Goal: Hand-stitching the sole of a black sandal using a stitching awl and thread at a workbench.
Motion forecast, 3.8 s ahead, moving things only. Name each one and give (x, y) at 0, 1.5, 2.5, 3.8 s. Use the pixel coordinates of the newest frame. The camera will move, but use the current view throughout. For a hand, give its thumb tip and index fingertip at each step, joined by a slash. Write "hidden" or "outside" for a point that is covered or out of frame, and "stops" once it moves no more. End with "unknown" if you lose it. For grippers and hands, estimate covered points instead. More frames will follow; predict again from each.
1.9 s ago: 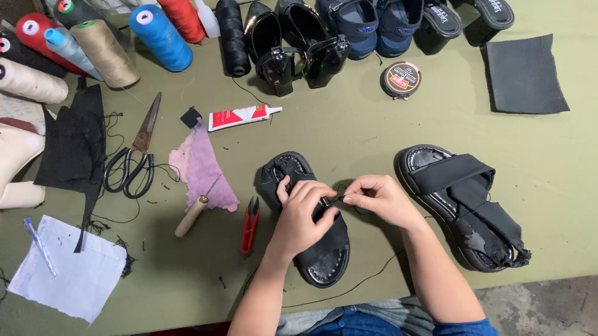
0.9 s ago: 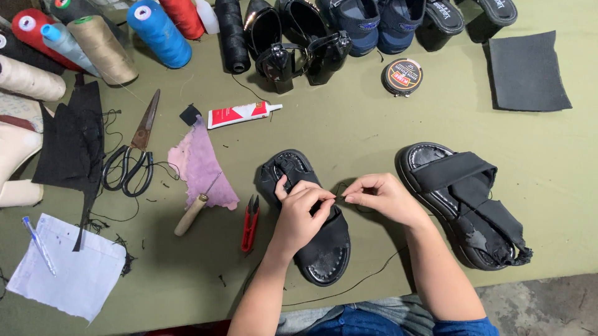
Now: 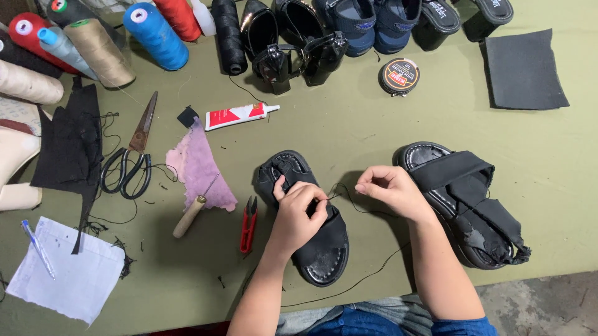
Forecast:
left hand: (322, 200)/(326, 203) (327, 202)/(328, 206) (313, 195)/(325, 195) (307, 197)/(320, 193)
right hand: (357, 189)/(357, 194) (348, 204)/(355, 208) (374, 172)/(376, 187) (368, 174)/(373, 191)

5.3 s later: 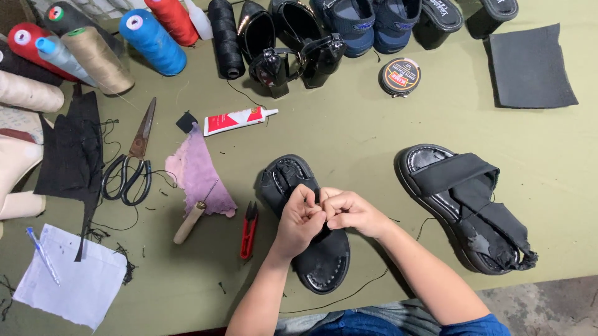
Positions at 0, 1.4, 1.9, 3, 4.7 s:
long black thread: (126, 228) (126, 228) (126, 228) (103, 163) (192, 88)
short black stitching thread: (320, 205) (345, 206) (343, 198) (340, 188) (340, 192)
left hand: (323, 214)/(314, 207) (329, 213)/(337, 227) (326, 209)/(338, 222) (116, 177)/(115, 161) outside
right hand: (326, 224)/(333, 228) (360, 174)/(363, 194) (361, 170)/(366, 185) (392, 154)/(385, 163) (439, 38)/(431, 50)

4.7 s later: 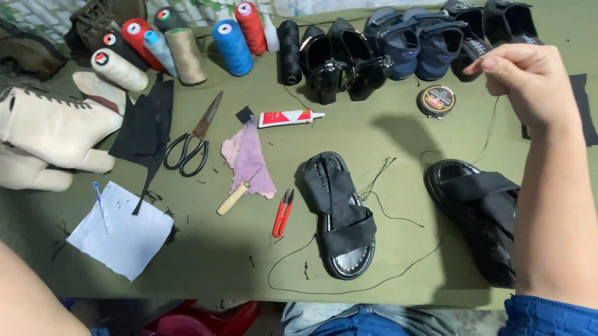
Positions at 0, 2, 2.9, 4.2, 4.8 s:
red thread snips: (282, 215) (282, 215) (282, 215) (273, 214) (350, 218)
long black thread: (280, 75) (369, 79) (358, 153) (362, 138) (316, 136)
right hand: (481, 61)/(472, 70) (567, 82)/(560, 98) (388, 166)/(383, 175) (428, 168)/(425, 176) (367, 196)/(370, 204)

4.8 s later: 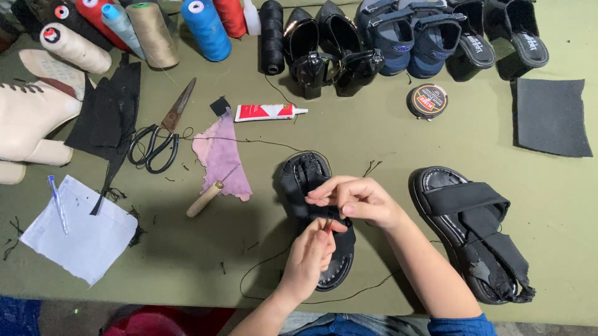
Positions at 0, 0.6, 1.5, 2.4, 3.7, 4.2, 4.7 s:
red thread snips: (327, 228) (319, 230) (301, 242) (224, 255) (94, 275) (155, 248) (155, 167)
long black thread: (285, 147) (283, 146) (283, 145) (274, 146) hidden (355, 157) (289, 151)
left hand: (327, 230)/(342, 234) (320, 227)/(330, 240) (321, 243)/(318, 220) (241, 234)/(246, 233) (109, 261)/(80, 253) (157, 234)/(149, 225) (166, 161)/(155, 168)
right hand: (344, 209)/(347, 217) (333, 222)/(338, 228) (329, 234)/(326, 240) (295, 226)/(289, 232) unknown

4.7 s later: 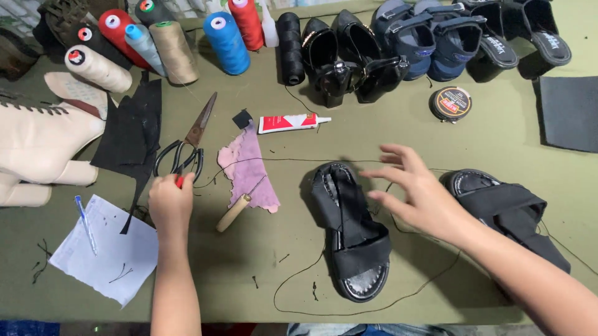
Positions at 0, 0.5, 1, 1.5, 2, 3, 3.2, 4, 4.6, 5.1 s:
red thread snips: (179, 182) (223, 176) (360, 239) (372, 251) (332, 232) (348, 222) (343, 222) (317, 214) stops
long black thread: (308, 160) (320, 160) (345, 183) (344, 201) (343, 200) (354, 202) (353, 203) (339, 210) (335, 212) (334, 217)
left hand: (190, 176)/(179, 183) (245, 169)/(240, 169) (366, 201)/(368, 204) (379, 219)/(378, 219) (334, 232)/(340, 220) (360, 226)/(368, 222) (360, 224)/(365, 219) (341, 208)/(342, 208) (337, 209)/(339, 208) (338, 212)/(338, 208)
right hand: (374, 195)/(366, 175) (415, 186)/(401, 181) (413, 187)/(404, 171) (385, 213)/(381, 206) (394, 208)/(380, 195) (383, 227)/(357, 196) (381, 229)/(356, 193) (349, 215)/(355, 194) (366, 193)/(356, 187) (344, 216)/(352, 214)

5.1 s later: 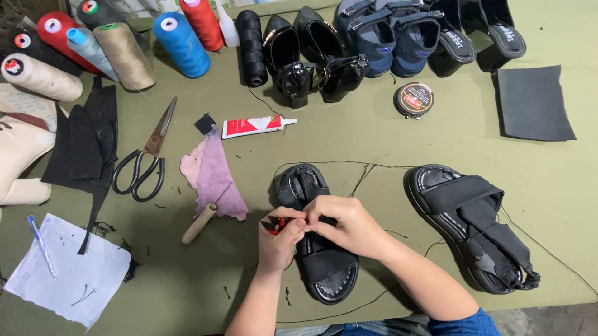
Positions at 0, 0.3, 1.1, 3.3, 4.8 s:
red thread snips: (278, 225) (287, 230) hidden (297, 185) (249, 68)
long black thread: (306, 220) (304, 205) (311, 210) (377, 193) (353, 168)
left hand: (304, 220)/(304, 216) (278, 204)/(296, 201) (312, 219)/(324, 203) (300, 183)/(305, 160) (245, 70)/(239, 79)
right hand: (305, 227)/(313, 225) (317, 209)/(311, 210) (319, 219)/(303, 205) (545, 59)/(554, 34) unknown

